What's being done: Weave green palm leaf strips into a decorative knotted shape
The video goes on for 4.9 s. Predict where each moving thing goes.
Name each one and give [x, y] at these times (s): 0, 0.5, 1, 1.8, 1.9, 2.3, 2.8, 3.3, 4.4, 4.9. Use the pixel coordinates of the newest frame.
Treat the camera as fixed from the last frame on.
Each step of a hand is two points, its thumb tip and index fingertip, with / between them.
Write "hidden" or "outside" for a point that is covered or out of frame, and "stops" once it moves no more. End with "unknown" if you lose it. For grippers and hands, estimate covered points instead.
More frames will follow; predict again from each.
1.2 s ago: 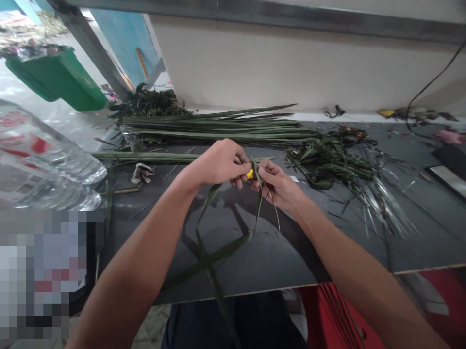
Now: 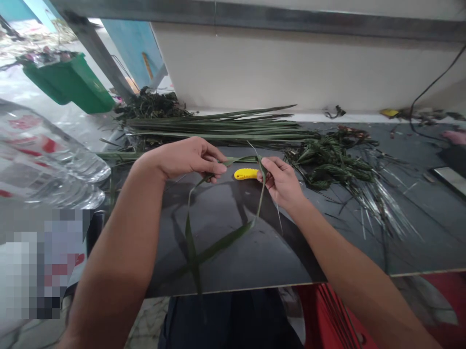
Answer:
split green palm leaf with thin midrib: [261, 178] [254, 186] [253, 186] [236, 189] [235, 189] [231, 191] [232, 191] [232, 190] [233, 192] [238, 193]
left hand: [226, 173]/[227, 171] [247, 173]/[234, 171] [261, 172]/[240, 169] [240, 165]/[233, 165] [241, 165]/[233, 164] [234, 160]/[230, 160] [229, 156]/[224, 156] [227, 158]/[223, 155] [231, 170]/[230, 163] [235, 191]/[242, 166]
right hand: [261, 158]/[263, 165] [256, 162]/[258, 168] [260, 160]/[263, 167] [241, 168]/[243, 170] [241, 168]/[242, 170] [236, 171]/[235, 172] [234, 172]/[234, 174] [234, 172]/[234, 176] [235, 171]/[236, 174] [241, 168]/[242, 172]

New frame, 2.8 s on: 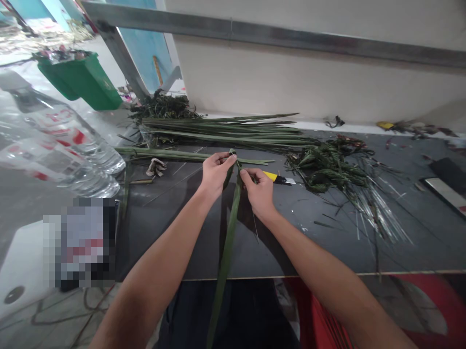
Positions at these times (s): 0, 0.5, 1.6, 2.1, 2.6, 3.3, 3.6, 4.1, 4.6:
left hand: [237, 155]/[232, 156] [234, 157]/[231, 155] [237, 169]/[237, 163] [241, 188]/[248, 165] [241, 187]/[249, 162] [233, 189]/[244, 164] [234, 191]/[244, 166] [233, 197]/[245, 170] [236, 186]/[236, 184]
right hand: [241, 170]/[241, 173] [241, 170]/[240, 174] [242, 169]/[242, 172] [247, 166]/[248, 171] [248, 166]/[250, 172] [244, 169]/[247, 172] [244, 174]/[248, 177] stops

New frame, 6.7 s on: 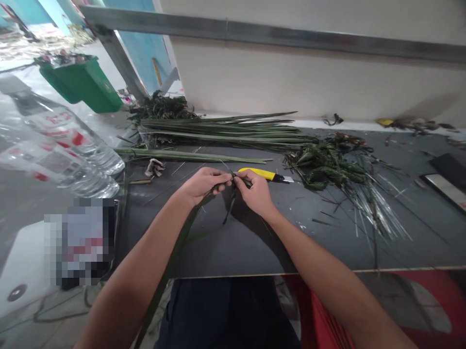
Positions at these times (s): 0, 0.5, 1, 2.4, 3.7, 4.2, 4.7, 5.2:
split green palm leaf with thin midrib: [232, 185] [234, 186] [235, 188] [252, 180] [241, 179] [240, 180] [243, 174] [239, 180]
left hand: [236, 178]/[231, 184] [230, 176]/[229, 179] [227, 175]/[235, 174] [209, 163]/[213, 163] [236, 177]/[238, 171] [239, 174]/[233, 170] [240, 180]/[232, 153] [238, 175]/[235, 160]
right hand: [234, 178]/[232, 178] [233, 178]/[233, 178] [232, 180]/[233, 179] [253, 163]/[253, 167] [241, 171]/[242, 175] [241, 172]/[241, 176] [249, 164]/[253, 171] [242, 169]/[245, 175]

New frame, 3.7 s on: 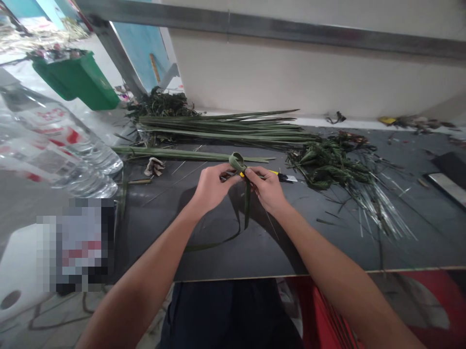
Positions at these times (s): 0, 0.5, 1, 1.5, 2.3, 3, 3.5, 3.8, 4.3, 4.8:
left hand: [239, 177]/[241, 170] [242, 173]/[236, 169] [243, 180]/[234, 152] [241, 175]/[238, 159] [241, 182]/[237, 160] [245, 182]/[244, 155] [247, 181]/[246, 156] [244, 182]/[244, 157] [247, 198]/[243, 162] [243, 177]/[240, 158]
right hand: [245, 170]/[245, 175] [245, 171]/[245, 176] [252, 163]/[256, 171] [246, 168]/[248, 174] [245, 170]/[244, 173] [253, 163]/[254, 170] [252, 165]/[254, 170] [249, 167]/[250, 171] stops

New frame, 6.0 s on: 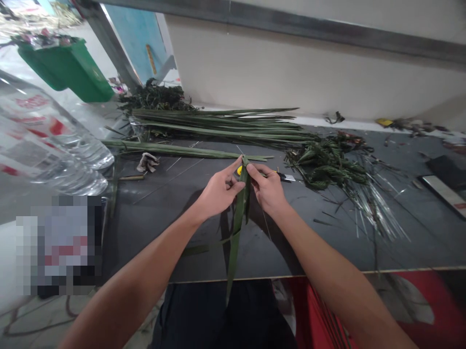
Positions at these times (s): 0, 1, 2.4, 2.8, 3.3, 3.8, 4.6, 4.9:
split green palm leaf with thin midrib: [242, 186] [246, 187] [242, 190] [242, 188] [242, 184] [242, 183] [244, 185] [252, 182]
left hand: [244, 184]/[240, 157] [248, 186]/[243, 158] [246, 180]/[244, 161] [247, 175]/[244, 159] [235, 175]/[238, 177] [237, 174]/[239, 170] stops

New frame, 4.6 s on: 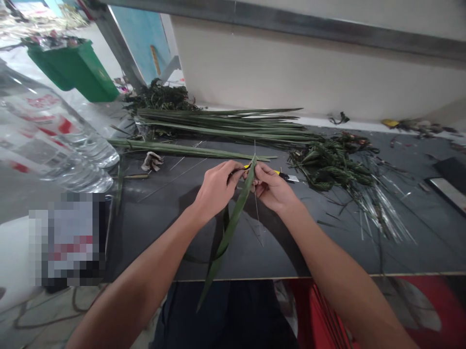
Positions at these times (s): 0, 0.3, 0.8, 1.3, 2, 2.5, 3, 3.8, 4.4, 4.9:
split green palm leaf with thin midrib: [248, 184] [256, 182] [255, 186] [245, 190] [238, 193] [258, 179] [252, 180] [245, 184] [242, 187] [243, 191]
left hand: [240, 171]/[244, 173] [242, 172]/[245, 170] [241, 174]/[243, 177] [237, 183]/[236, 190] [235, 182]/[233, 189] [220, 179]/[208, 185] [220, 145]/[219, 164] [250, 173]/[228, 178] [244, 172]/[234, 172] [241, 169]/[231, 174]
right hand: [253, 166]/[255, 171] [256, 171]/[257, 174] [253, 177]/[256, 179] [242, 183]/[239, 176] [235, 186]/[234, 185] [254, 166]/[255, 168] [252, 166]/[252, 167] [247, 167]/[247, 169] [242, 173]/[241, 172] [241, 177]/[241, 177]

